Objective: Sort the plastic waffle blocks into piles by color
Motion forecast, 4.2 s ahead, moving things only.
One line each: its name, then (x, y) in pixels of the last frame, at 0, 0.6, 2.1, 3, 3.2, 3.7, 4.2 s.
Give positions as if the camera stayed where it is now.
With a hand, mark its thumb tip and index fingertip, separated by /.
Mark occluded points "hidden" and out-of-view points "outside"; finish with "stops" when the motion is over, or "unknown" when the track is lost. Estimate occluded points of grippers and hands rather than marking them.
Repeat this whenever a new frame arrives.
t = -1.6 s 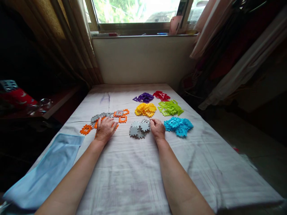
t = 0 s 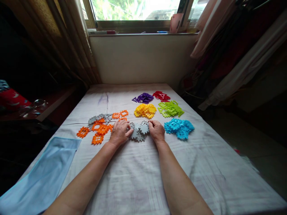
gray square waffle block: (92, 121) (92, 121) (92, 121) (90, 120) (91, 119) (119, 121) (134, 127)
left hand: (132, 129)/(130, 129) (116, 123)/(117, 120) (126, 138)/(125, 136) (94, 121)/(90, 116) (94, 121)/(91, 117) (120, 125)/(118, 116) (136, 131)/(135, 121)

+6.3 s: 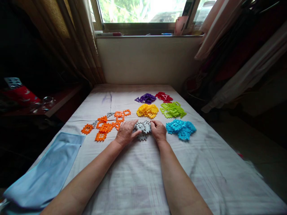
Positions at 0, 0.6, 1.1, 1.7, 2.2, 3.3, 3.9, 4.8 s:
pile of gray waffle blocks: (143, 131) (143, 131) (143, 131) (143, 131) (143, 131) (143, 131) (143, 131) (131, 128)
gray triangular waffle block: (95, 124) (94, 124) (94, 124) (109, 123) (126, 133) (125, 136) hidden hidden
small gray waffle block: (110, 115) (110, 115) (110, 115) (110, 115) (110, 115) (110, 111) (129, 126) hidden
orange open-frame waffle block: (127, 112) (127, 112) (127, 112) (127, 112) (127, 112) (127, 112) (127, 112) (113, 119)
left hand: (140, 131)/(138, 121) (101, 122)/(100, 119) (95, 126)/(93, 123) (111, 122)/(111, 122) (129, 133)/(129, 131) (110, 114)/(109, 110) (129, 131)/(129, 124) (116, 121)/(116, 121)
right hand: (152, 123)/(149, 122) (152, 123)/(150, 122) (152, 123)/(149, 123) (152, 123)/(149, 123) (152, 123)/(149, 123) (152, 123)/(149, 123) (151, 123)/(149, 123) (135, 134)/(140, 120)

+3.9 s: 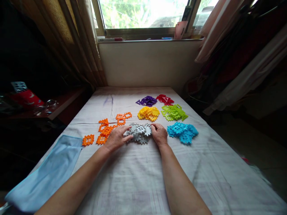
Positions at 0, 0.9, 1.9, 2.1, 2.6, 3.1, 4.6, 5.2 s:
pile of gray waffle blocks: (139, 133) (133, 132) (122, 122) (122, 119) (123, 109) (127, 107) stops
orange triangular waffle block: (117, 130) (117, 130) hidden hidden hidden hidden hidden (111, 138)
orange open-frame waffle block: (128, 115) (115, 122) hidden hidden hidden hidden hidden hidden
left hand: (130, 134)/(131, 126) (117, 124)/(118, 123) (113, 134)/(111, 127) (112, 134)/(110, 125) (112, 135)/(112, 127) (112, 136)/(111, 126) (113, 134)/(111, 127) (102, 128)/(100, 124)
right hand: (153, 126)/(150, 126) (136, 137)/(141, 123) (118, 130)/(123, 120) (117, 125)/(121, 116) (118, 112)/(123, 107) (111, 126)/(111, 121) (119, 121)/(118, 118) (124, 138)/(122, 133)

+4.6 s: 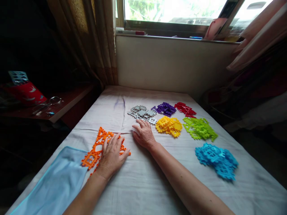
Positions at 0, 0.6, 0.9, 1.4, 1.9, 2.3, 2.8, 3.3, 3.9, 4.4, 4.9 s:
orange triangular waffle block: hidden (125, 154) (137, 157) (145, 157) (164, 144) (164, 144) (165, 143) (165, 143) (165, 143) (165, 143) hidden
orange open-frame waffle block: hidden hidden (132, 146) (143, 143) (143, 143) (143, 143) (144, 142) (173, 153) stops
orange square waffle block: hidden hidden (125, 155) (130, 155) (130, 155) (130, 155) (130, 155) (130, 155) (130, 155) (132, 157) (161, 142)
orange four-pane waffle block: hidden (102, 178) (117, 173) stops
orange triangular waffle block: (101, 132) (108, 132) (122, 133) (120, 131) stops
left hand: (126, 148)/(124, 138) (114, 139)/(111, 133) (124, 132)/(123, 129) (107, 131)/(108, 129) (108, 129)/(110, 130) (109, 130)/(111, 130) stops
right hand: (133, 132)/(132, 126) (141, 156)/(138, 149) (140, 160)/(140, 151) (144, 167)/(147, 153) (162, 150)/(166, 143) (156, 150)/(158, 140) (144, 148)/(144, 143) (174, 158)/(175, 152) (147, 168)/(147, 158) (131, 164)/(131, 155) (160, 145)/(163, 139)

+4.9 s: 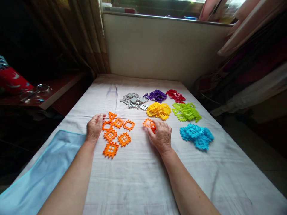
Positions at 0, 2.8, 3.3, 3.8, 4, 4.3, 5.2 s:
orange four-pane waffle block: (110, 150) (134, 137) (154, 139) stops
orange open-frame waffle block: (129, 125) (129, 125) (129, 125) (129, 125) (129, 125) (127, 126) (159, 130)
right hand: (148, 127)/(151, 121) (136, 145)/(137, 137) (156, 144)/(158, 136) (137, 139)/(137, 131) (130, 133)/(132, 124) (128, 130)/(130, 128) (167, 131)/(166, 129)

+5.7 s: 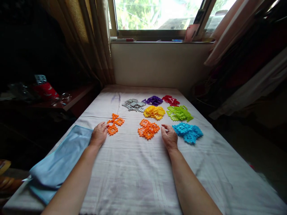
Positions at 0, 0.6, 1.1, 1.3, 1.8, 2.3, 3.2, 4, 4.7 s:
orange round-hole waffle block: (110, 124) (107, 122) (141, 127) (141, 129) hidden hidden hidden hidden hidden
orange lattice waffle block: (113, 130) (113, 130) (113, 130) (113, 130) (113, 130) (116, 130) (144, 127) hidden hidden
orange patterned waffle block: (119, 121) (119, 121) (119, 121) (119, 121) (119, 121) (119, 121) (121, 121) (136, 118) (145, 123)
left hand: (105, 129)/(109, 126) (106, 126)/(106, 125) (138, 130)/(139, 129) (136, 131)/(137, 129) (114, 131)/(110, 126) (119, 132)/(116, 126) (125, 125)/(124, 119) (135, 122)/(135, 118) (117, 120)/(114, 117)

